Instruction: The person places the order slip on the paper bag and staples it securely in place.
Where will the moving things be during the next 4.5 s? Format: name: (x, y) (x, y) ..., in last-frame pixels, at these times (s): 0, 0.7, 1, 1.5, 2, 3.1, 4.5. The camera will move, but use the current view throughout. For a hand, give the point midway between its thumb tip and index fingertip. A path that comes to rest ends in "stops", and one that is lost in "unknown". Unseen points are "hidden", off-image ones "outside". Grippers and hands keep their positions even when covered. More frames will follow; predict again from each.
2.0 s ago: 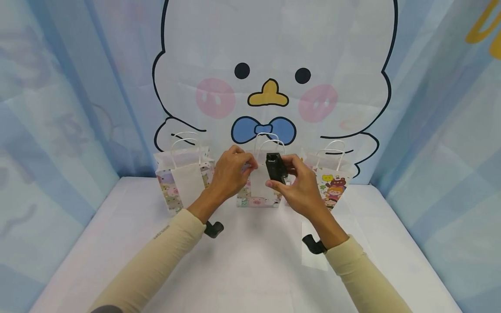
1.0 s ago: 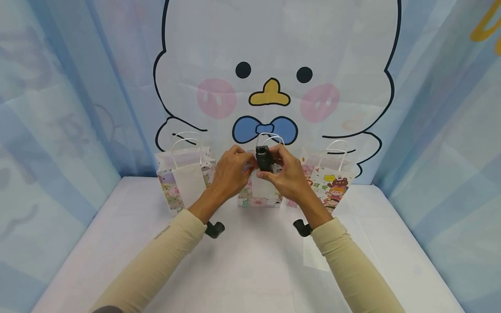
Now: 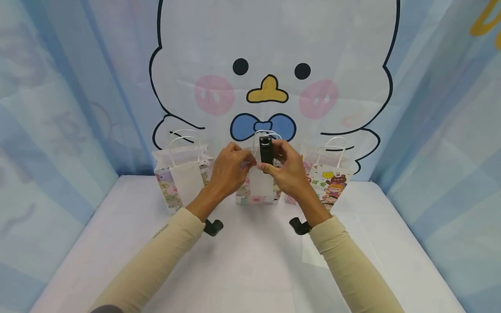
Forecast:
black stapler: (266, 150) (302, 173) (320, 189) (344, 211) (360, 232) (363, 247) (373, 251)
left hand: (255, 163) (253, 162) (251, 158) (270, 161) (297, 169) (319, 168) (313, 169)
right hand: (264, 155) (302, 177) (320, 191) (340, 211) (354, 231) (359, 244) (313, 235)

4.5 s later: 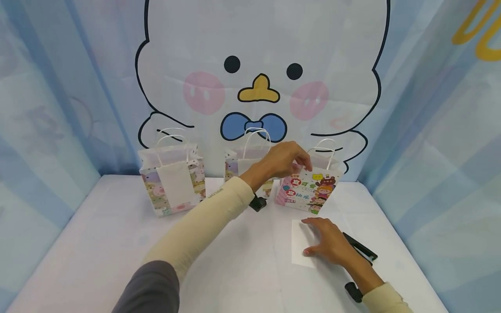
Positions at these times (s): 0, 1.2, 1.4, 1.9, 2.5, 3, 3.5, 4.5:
white paper order slip: (304, 243) (312, 237) (311, 228) (314, 196) (308, 187) stops
right hand: (302, 235) (313, 229) (314, 221) (318, 194) (315, 186) (335, 215) (350, 240) (346, 243)

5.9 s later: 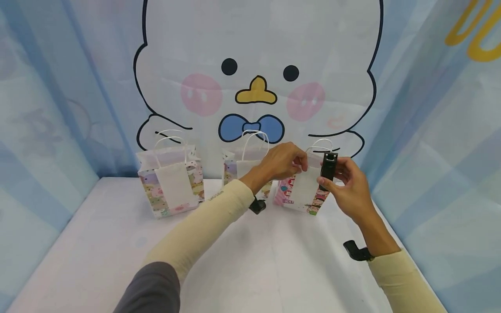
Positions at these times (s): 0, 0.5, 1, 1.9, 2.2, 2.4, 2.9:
black stapler: (328, 170) (319, 156) (314, 159) (336, 170) (349, 196) (353, 209) (353, 233)
right hand: (323, 171) (316, 157) (311, 160) (333, 170) (347, 193) (350, 205) (349, 231)

